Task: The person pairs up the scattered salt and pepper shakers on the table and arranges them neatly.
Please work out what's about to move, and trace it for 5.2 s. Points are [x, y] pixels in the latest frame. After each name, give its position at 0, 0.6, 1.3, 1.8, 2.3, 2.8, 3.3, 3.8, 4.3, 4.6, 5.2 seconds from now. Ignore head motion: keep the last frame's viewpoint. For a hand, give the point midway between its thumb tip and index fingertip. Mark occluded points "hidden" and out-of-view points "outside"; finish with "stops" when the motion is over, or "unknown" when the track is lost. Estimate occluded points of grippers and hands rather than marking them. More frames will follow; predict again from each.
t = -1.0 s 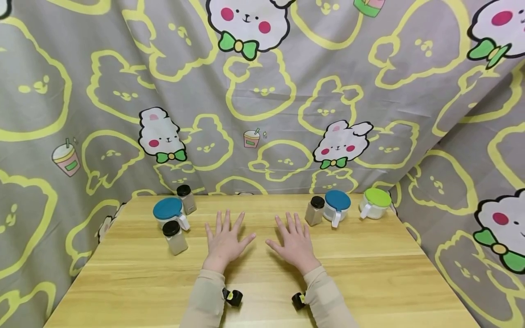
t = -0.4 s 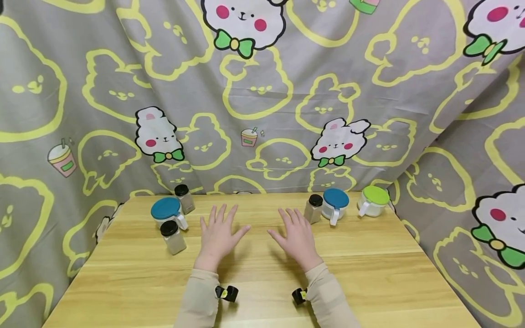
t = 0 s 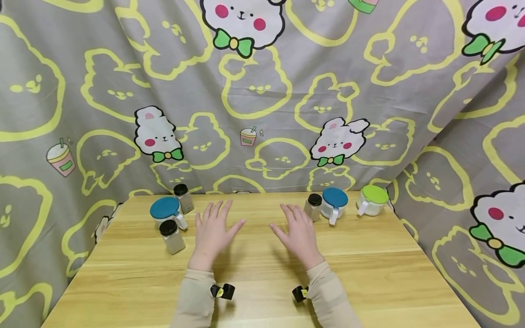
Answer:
left hand: [237, 211] [229, 208] [210, 204] [193, 205] [169, 209] [161, 208] [165, 215] [171, 226] [168, 227] [165, 226] [159, 226]
right hand: [276, 216] [285, 209] [302, 203] [312, 202] [321, 201] [329, 201] [331, 201] stops

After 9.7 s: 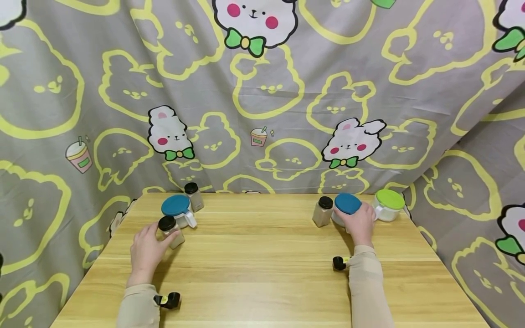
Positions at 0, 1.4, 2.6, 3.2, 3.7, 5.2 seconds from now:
glass shaker with black cap: hidden [171, 232] [170, 233] [175, 234] [180, 233] [202, 236]
seasoning jar with blue lid and white handle: [346, 210] [347, 209] [352, 211] [352, 215] [356, 219] [345, 228]
right hand: [350, 208] [351, 207] [357, 208] [357, 211] [360, 216] [349, 226]

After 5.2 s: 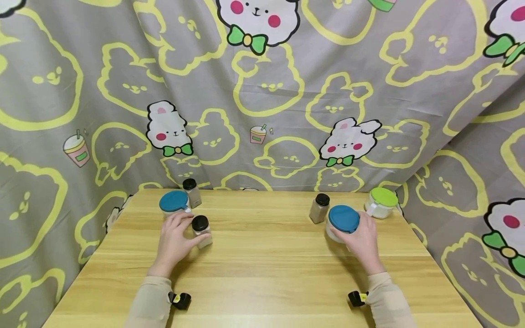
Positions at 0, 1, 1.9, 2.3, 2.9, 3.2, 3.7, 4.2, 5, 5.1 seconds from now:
glass shaker with black cap: [202, 231] [215, 228] [218, 228] [219, 229] [223, 231] [224, 232] [222, 232] [218, 231] stops
seasoning jar with blue lid and white handle: [342, 224] [323, 227] [296, 230] [288, 230] [283, 231] [278, 231] [271, 230] [263, 229] [254, 226] [253, 226]
left hand: [200, 229] [214, 225] [217, 225] [219, 227] [224, 229] [225, 230] [223, 230] [219, 229] stops
right hand: [345, 222] [325, 227] [298, 228] [289, 229] [283, 230] [278, 230] [271, 229] [263, 228] [253, 224] [253, 224]

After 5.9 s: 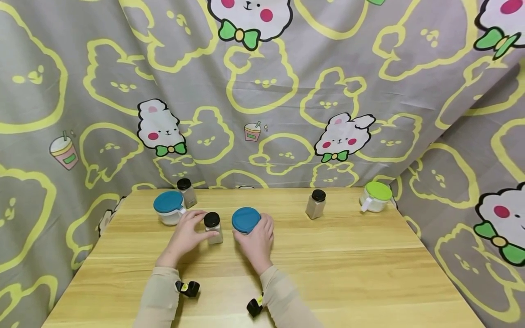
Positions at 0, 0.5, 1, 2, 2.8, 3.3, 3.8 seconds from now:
left hand: [212, 225] [212, 224] [212, 222] [213, 217] [211, 212] [206, 206] [201, 203]
right hand: [247, 223] [245, 225] [243, 226] [244, 217] [253, 208] [257, 205] [264, 204]

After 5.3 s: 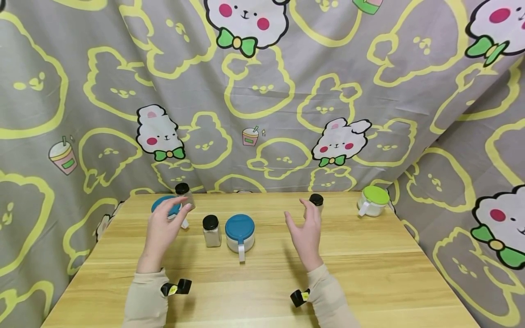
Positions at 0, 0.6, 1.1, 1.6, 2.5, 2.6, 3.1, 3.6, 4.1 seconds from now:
left hand: [186, 203] [196, 204] [210, 206] [222, 210] [247, 219] [249, 219] [261, 222] [271, 220] [282, 219]
right hand: [293, 208] [308, 208] [317, 209] [323, 211] [336, 214] [338, 214] [346, 215] [352, 215] [356, 214]

